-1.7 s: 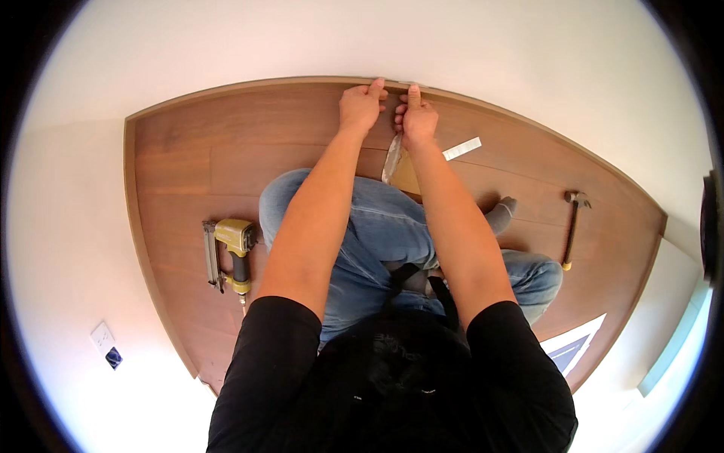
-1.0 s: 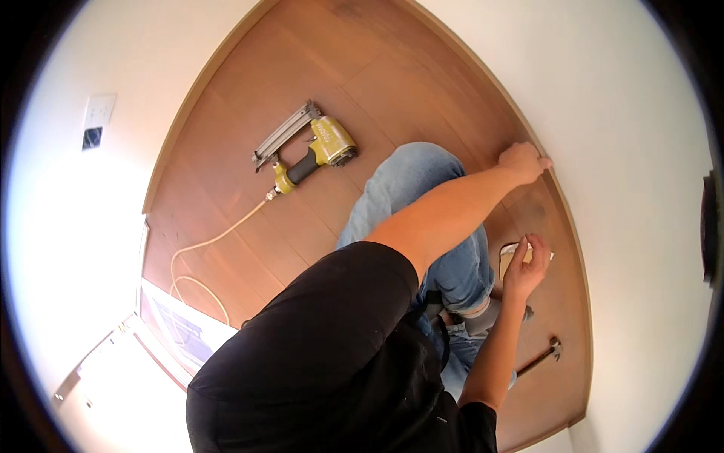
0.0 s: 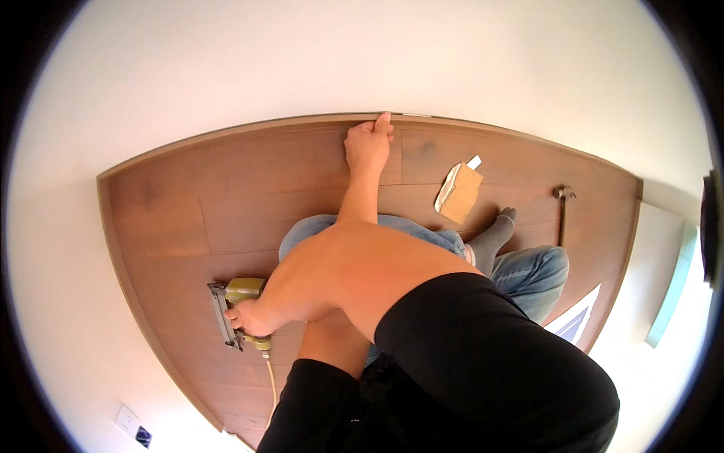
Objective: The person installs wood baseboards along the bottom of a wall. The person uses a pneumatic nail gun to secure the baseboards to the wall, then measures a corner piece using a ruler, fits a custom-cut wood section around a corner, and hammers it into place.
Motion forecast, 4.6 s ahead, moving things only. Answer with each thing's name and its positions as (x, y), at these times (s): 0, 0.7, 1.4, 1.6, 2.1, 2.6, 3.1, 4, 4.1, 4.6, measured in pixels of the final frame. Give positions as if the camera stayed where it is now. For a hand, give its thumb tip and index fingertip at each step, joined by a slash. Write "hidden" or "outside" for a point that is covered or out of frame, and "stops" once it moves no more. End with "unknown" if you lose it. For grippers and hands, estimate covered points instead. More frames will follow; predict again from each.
yellow-green pneumatic nail gun with air hose: (241, 310) (264, 356) (413, 184) (416, 189) (404, 186) (390, 172) (384, 165) (383, 163) (384, 167) (380, 176)
left hand: (388, 116)/(388, 133) (377, 109)/(380, 123) (365, 112)/(370, 128) (364, 113)/(373, 127) (363, 112)/(373, 128) (373, 112)/(391, 128) (387, 109)/(388, 116) (373, 113)/(383, 121) (378, 111)/(386, 120) (385, 112)/(387, 121)
right hand: (258, 323)/(255, 321) (345, 358)/(326, 352) (406, 210)/(421, 191) (408, 206)/(428, 181) (399, 198)/(415, 166) (393, 192)/(411, 158) (394, 190)/(410, 156) (393, 185)/(410, 152) (395, 186)/(411, 154) (391, 196)/(405, 164)

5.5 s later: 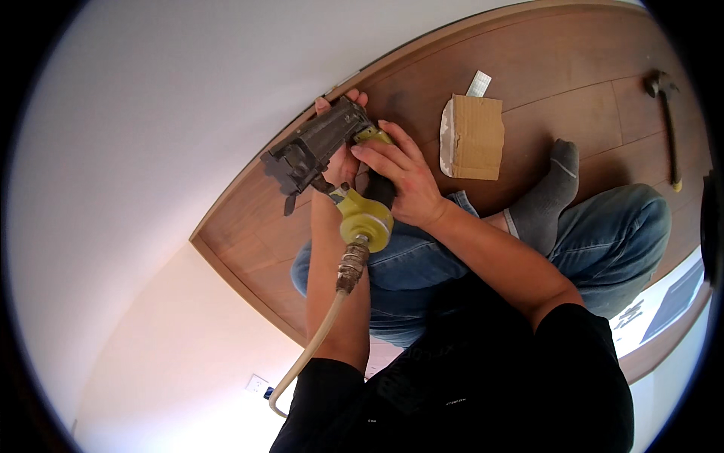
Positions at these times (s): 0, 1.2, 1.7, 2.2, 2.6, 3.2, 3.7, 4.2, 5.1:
yellow-green pneumatic nail gun with air hose: (343, 172) (366, 165) (383, 159) (402, 125) (398, 110) (319, 265) (231, 359) outside (309, 233)
left hand: (317, 98)/(341, 95) (316, 99)/(353, 93) (326, 87)/(346, 94) (261, 142)/(272, 152) (306, 287)/(298, 285) (313, 294)/(298, 290) (321, 288)/(306, 281) (316, 289)/(299, 284) (239, 173)/(255, 170)
right hand: (376, 184)/(354, 152) (384, 183)/(373, 150) (397, 190)/(381, 154) (406, 168)/(401, 136) (407, 161)/(403, 131) (314, 251)/(282, 243) (226, 355)/(209, 352) (368, 439)/(350, 448) (306, 235)/(295, 228)

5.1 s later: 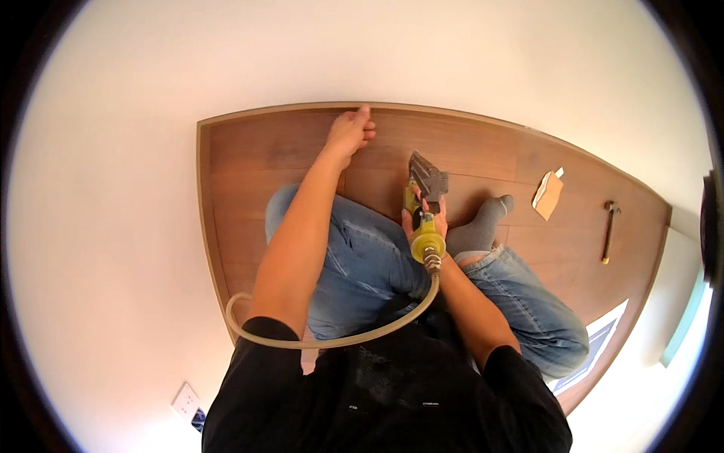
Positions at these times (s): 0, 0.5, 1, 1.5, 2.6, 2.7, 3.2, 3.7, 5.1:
yellow-green pneumatic nail gun with air hose: (425, 206) (405, 191) (397, 190) (353, 163) (337, 166) (337, 165) (335, 158) (409, 221) (460, 262)
left hand: (366, 107)/(368, 119) (349, 104)/(356, 116) (345, 107)/(351, 119) (346, 109)/(350, 119) (344, 110)/(346, 114) (340, 108)/(344, 111) (339, 108)/(343, 114) (349, 103)/(353, 109) (272, 128)/(245, 111)
right hand: (405, 209)/(415, 194) (388, 194)/(398, 173) (383, 192)/(391, 173) (343, 183)/(356, 150) (332, 185)/(347, 151) (332, 184)/(347, 150) (331, 181)/(345, 149) (391, 236)/(408, 209) (442, 265)/(451, 249)

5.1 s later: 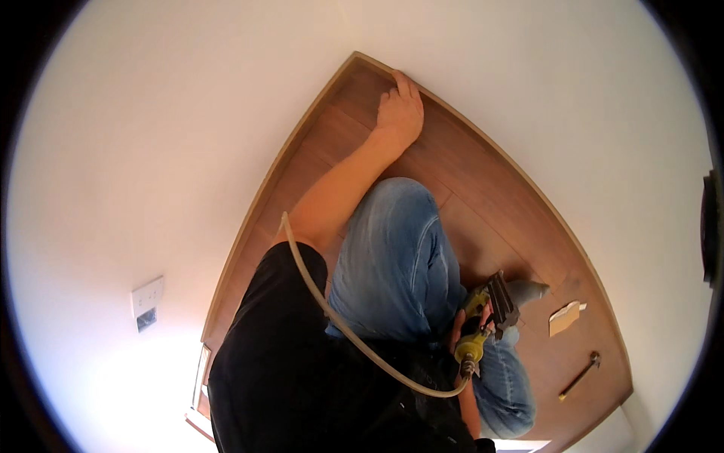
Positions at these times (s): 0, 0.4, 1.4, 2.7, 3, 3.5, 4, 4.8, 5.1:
yellow-green pneumatic nail gun with air hose: (481, 319) (476, 319) (468, 302) (477, 318) (494, 360) (497, 363) (531, 413) (602, 331) (600, 337)
left hand: (410, 106)/(399, 75) (379, 87)/(385, 66) (370, 123)/(376, 103) (436, 115)/(436, 98) (528, 204)/(538, 190) (524, 214)/(529, 203) (545, 240)/(553, 234) (590, 299)/(591, 296) (590, 302)/(589, 298)
right hand: (464, 312)/(482, 305) (459, 311)/(479, 300) (455, 304)/(473, 297) (460, 320)/(491, 312) (478, 352)/(503, 352) (483, 356)/(508, 360) (532, 395)/(550, 392) (588, 330)/(601, 324) (587, 332)/(599, 327)

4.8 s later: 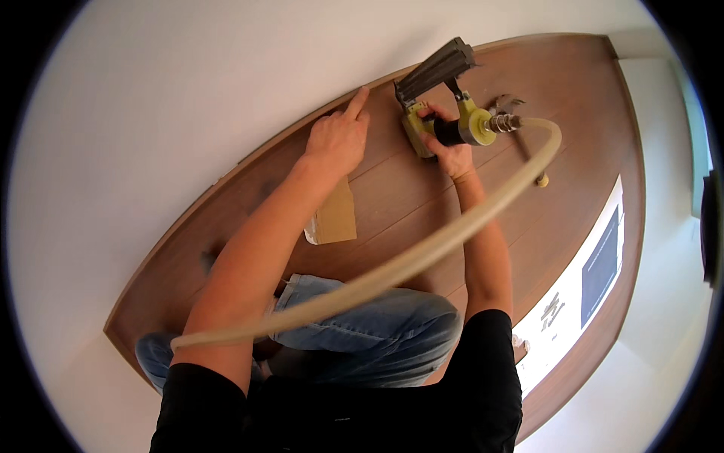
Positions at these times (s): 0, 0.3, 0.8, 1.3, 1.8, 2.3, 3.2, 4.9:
yellow-green pneumatic nail gun with air hose: (443, 106) (449, 112) (444, 111) (459, 144) (456, 275) (437, 311) (369, 285) (254, 238)
left hand: (351, 136)/(354, 127) (353, 140)/(353, 135) (355, 144)/(353, 144) (348, 132)/(349, 128) (254, 274)/(261, 265) (201, 294)/(194, 276) (134, 343)/(133, 334) (144, 341)/(156, 332)
right hand: (424, 138)/(428, 107) (427, 140)/(432, 110) (427, 139)/(433, 109) (431, 171)/(447, 139) (410, 285)/(440, 257) (412, 284)/(434, 264) (406, 268)/(410, 242) (305, 233)/(288, 191)

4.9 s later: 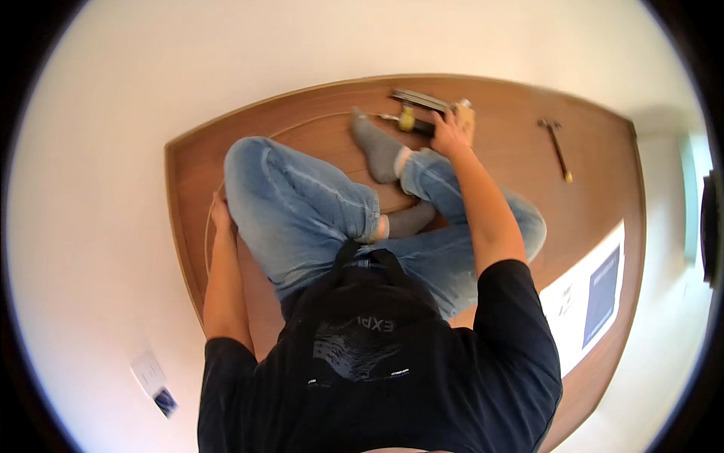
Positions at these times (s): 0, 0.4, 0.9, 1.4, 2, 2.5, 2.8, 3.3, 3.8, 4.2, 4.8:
claw hammer with yellow-tipped handle: (558, 148) (558, 148) (558, 148) (558, 148) (547, 142) (567, 144) (554, 122) (534, 103) (535, 104) (534, 104) (539, 110)
left hand: (218, 188)/(234, 188) (239, 208)/(233, 197) (234, 253)/(220, 242) (229, 266)/(214, 257) (191, 226)/(182, 225) (452, 71)/(441, 81) (450, 77)/(441, 88) stops
right hand: (437, 138)/(437, 111) (485, 108)/(490, 87) (477, 97)/(476, 89) (499, 106)/(497, 102) (542, 129)/(544, 123) (555, 140)/(550, 137) (543, 129)/(542, 122) (522, 109)/(523, 100) (521, 110)/(523, 102) (521, 111)/(522, 103) (527, 116)/(529, 109)

